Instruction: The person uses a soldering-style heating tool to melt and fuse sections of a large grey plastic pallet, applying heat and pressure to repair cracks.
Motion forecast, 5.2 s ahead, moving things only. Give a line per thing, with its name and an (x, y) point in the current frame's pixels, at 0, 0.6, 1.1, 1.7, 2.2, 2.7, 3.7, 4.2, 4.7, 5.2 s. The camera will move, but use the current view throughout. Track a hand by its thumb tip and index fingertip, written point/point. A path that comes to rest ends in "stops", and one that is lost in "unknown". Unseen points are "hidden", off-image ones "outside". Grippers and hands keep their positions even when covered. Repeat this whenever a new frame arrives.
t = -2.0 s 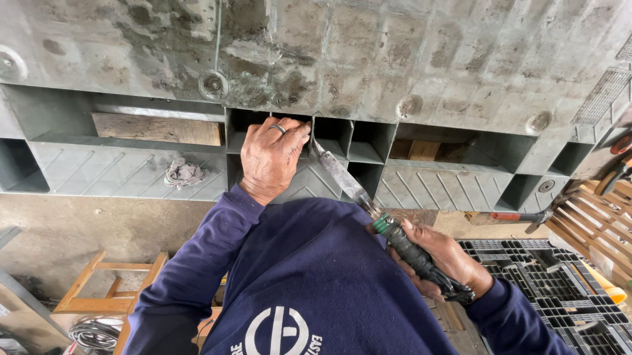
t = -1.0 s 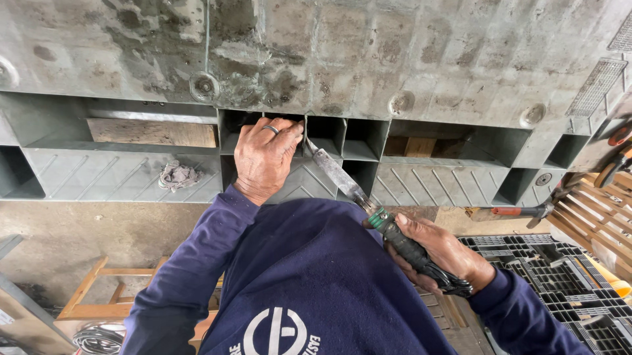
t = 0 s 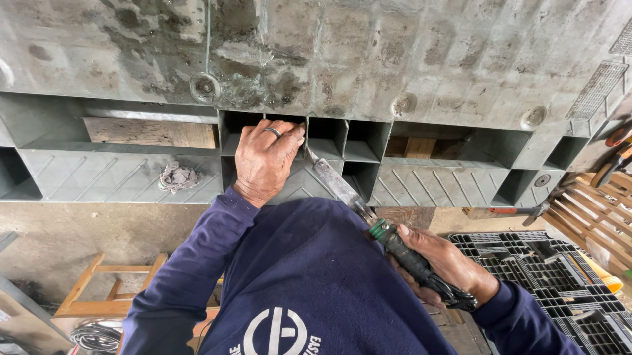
green-handled soldering iron: (380, 228) (381, 211) (380, 223) (379, 230) (398, 212) (410, 211) (404, 208) (398, 218) (405, 215) (444, 211)
left hand: (301, 141)/(303, 128) (300, 139)/(302, 127) (301, 140)/(301, 128) (301, 142)/(301, 131) (288, 134)/(289, 122) (289, 133)/(290, 120) outside outside outside (305, 205)/(291, 191)
right hand: (406, 221)/(407, 272) (413, 209)/(375, 225) (408, 217)/(407, 266) (410, 225)/(395, 263) (402, 237)/(403, 197) (414, 236)/(415, 192) (410, 237)/(409, 192) (405, 245)/(404, 201) (411, 251)/(409, 215) (451, 240)/(431, 209)

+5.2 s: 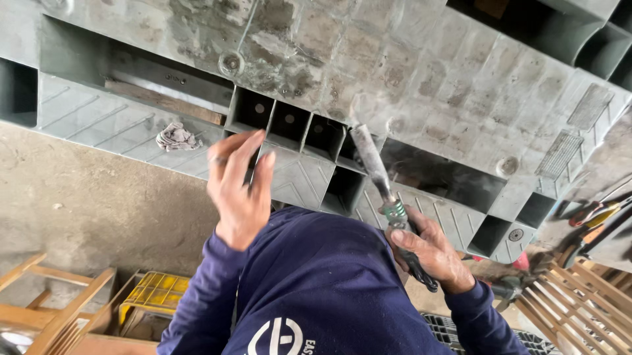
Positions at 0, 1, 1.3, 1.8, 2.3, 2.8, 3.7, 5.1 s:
green-handled soldering iron: (393, 210) (365, 182) (365, 169) (366, 156) (369, 159) (358, 213) (242, 219) (201, 146)
left hand: (269, 154)/(260, 136) (338, 14)/outside (340, 19)/outside (335, 6)/outside outside (252, 57)/(257, 46) (218, 245)/(227, 229) (183, 154)/(190, 168)
right hand: (395, 233)/(383, 212) (386, 191)/(366, 189) (392, 170)/(383, 198) (395, 153)/(385, 184) (400, 159)/(391, 191) (356, 243)/(353, 222) (227, 239)/(236, 216) (178, 179)/(208, 153)

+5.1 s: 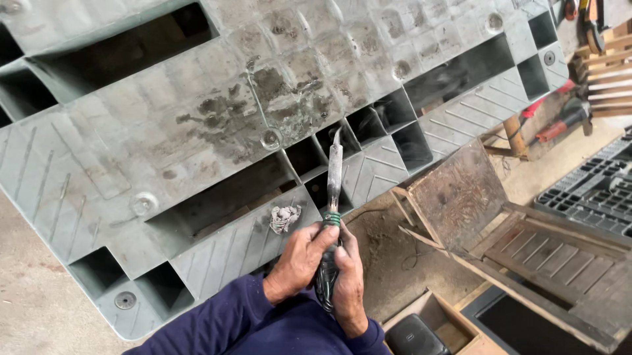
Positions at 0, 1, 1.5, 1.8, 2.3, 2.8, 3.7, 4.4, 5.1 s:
green-handled soldering iron: (332, 218) (314, 204) (312, 195) (311, 192) (312, 186) (313, 189) (327, 198) (321, 201) (319, 202)
left hand: (333, 229)/(339, 238) (320, 217)/(319, 227) (313, 204)/(322, 212) (314, 203)/(322, 209) (317, 198)/(318, 209) (318, 201)/(322, 207) (341, 215)/(334, 224) (329, 214)/(329, 224) (328, 214)/(328, 224)
right hand: (343, 248)/(335, 221) (374, 196)/(376, 178) (363, 169)/(367, 155) stops

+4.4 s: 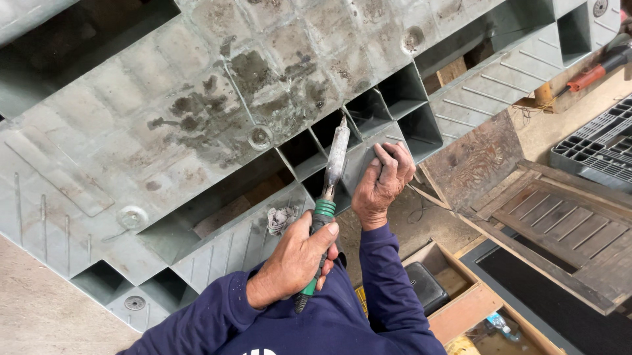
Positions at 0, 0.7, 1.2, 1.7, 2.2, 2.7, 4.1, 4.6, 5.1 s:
green-handled soldering iron: (325, 207) (324, 208) (325, 209) (328, 210) (330, 210) (331, 214) (321, 191) (328, 190) (330, 195)
left hand: (334, 225)/(335, 230) (333, 225)/(334, 231) (336, 226)/(335, 229) (337, 226)/(339, 229) (340, 226)/(339, 229) (342, 228)/(340, 231) (312, 197)/(327, 218) (317, 193)/(338, 217) (320, 198)/(341, 221)

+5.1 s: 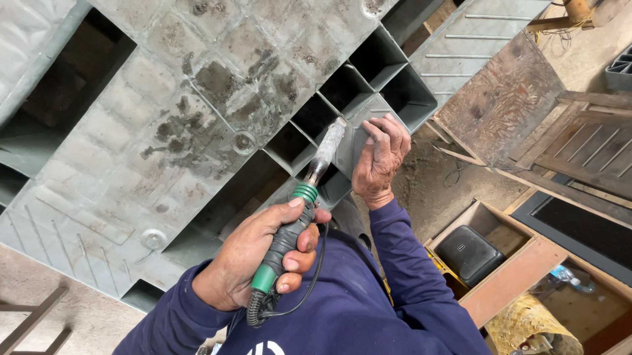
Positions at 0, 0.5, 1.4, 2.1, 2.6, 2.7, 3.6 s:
green-handled soldering iron: (305, 193) (309, 191) (308, 191) (305, 185) (306, 189) (306, 191) (371, 201)
left hand: (295, 199)/(323, 216) (300, 199)/(328, 215) (304, 199)/(326, 213) (312, 201)/(322, 204) (315, 208)/(323, 209) (315, 209)/(324, 210) (368, 229)/(379, 182)
right hand: (370, 140)/(364, 123) (369, 141)/(364, 124) (367, 138)/(362, 122) (367, 141)/(362, 123) (368, 140)/(362, 124) (368, 140)/(362, 124) (369, 234)/(355, 201)

